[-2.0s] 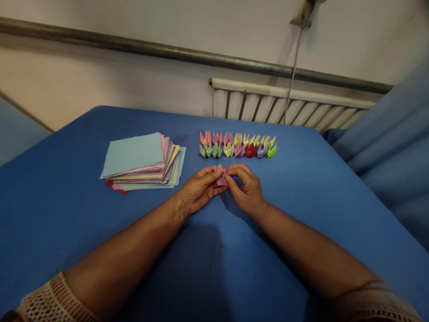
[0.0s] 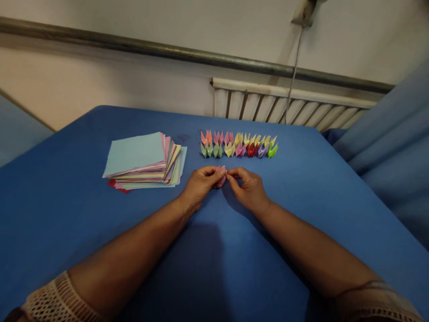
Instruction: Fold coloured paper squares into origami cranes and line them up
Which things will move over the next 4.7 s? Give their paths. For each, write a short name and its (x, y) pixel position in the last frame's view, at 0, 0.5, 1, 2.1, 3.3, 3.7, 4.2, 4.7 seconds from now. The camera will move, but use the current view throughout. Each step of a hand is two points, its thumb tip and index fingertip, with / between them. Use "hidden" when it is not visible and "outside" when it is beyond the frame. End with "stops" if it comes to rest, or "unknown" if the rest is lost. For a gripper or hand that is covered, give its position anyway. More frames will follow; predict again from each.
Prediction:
right hand: (230, 178)/(226, 177) (231, 179)/(228, 178) (228, 179)/(226, 177) (232, 169)/(230, 173) (228, 175)/(230, 178) stops

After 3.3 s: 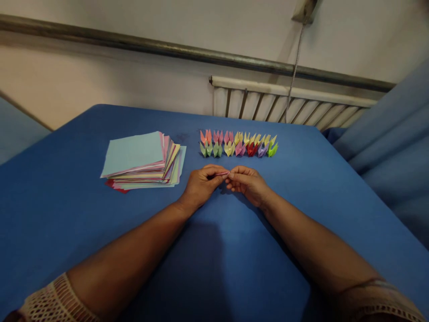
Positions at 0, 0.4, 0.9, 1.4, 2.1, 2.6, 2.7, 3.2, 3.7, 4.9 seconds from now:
left hand: (228, 176)/(230, 176) (228, 176)/(229, 175) (228, 175)/(230, 174) (230, 176)/(230, 175) (228, 172)/(225, 173) (227, 172)/(223, 173) (227, 172)/(222, 172) (227, 171)/(225, 170) stops

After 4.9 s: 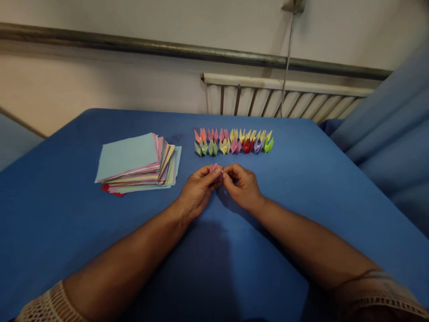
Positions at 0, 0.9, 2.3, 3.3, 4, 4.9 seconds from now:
right hand: (224, 176)/(222, 178) (225, 175)/(222, 177) (226, 173)/(223, 169) (226, 173)/(221, 168) (228, 174)/(222, 171) (227, 174)/(224, 172)

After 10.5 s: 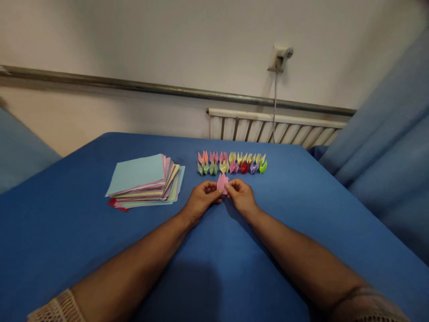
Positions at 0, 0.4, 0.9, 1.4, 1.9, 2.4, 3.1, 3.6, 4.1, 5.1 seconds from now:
left hand: (226, 191)/(221, 189) (220, 187)/(214, 187) (222, 189)/(216, 188) (221, 188)/(216, 187) (220, 186)/(216, 186) (219, 184)/(217, 185) (223, 191)/(218, 185) (224, 196)/(221, 186) (223, 191)/(221, 179) (224, 191)/(224, 190)

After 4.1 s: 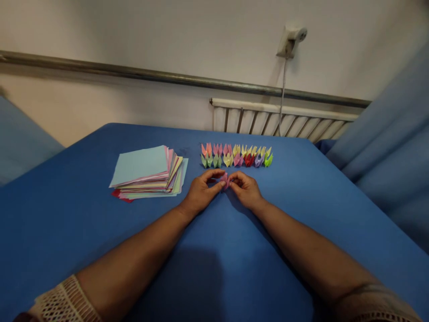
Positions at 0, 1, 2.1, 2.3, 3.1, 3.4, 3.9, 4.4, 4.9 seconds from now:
pink origami crane: (225, 181) (226, 183) (223, 185) (224, 187) (223, 187) (223, 187) (222, 181) (223, 192) (228, 197)
left hand: (226, 183)/(225, 172) (228, 184)/(227, 182) (216, 186)/(217, 183) (214, 188)/(214, 188) (214, 189)/(213, 190) (214, 188)/(213, 190) (218, 172)/(225, 176) (217, 173)/(229, 184) (223, 175)/(236, 191)
right hand: (228, 183)/(227, 182) (227, 185)/(227, 185) (232, 186)/(232, 186) (234, 186)/(234, 187) (236, 188)/(234, 189) (236, 188)/(234, 188) (228, 179)/(230, 182) (236, 173)/(230, 179) (227, 181)/(228, 186)

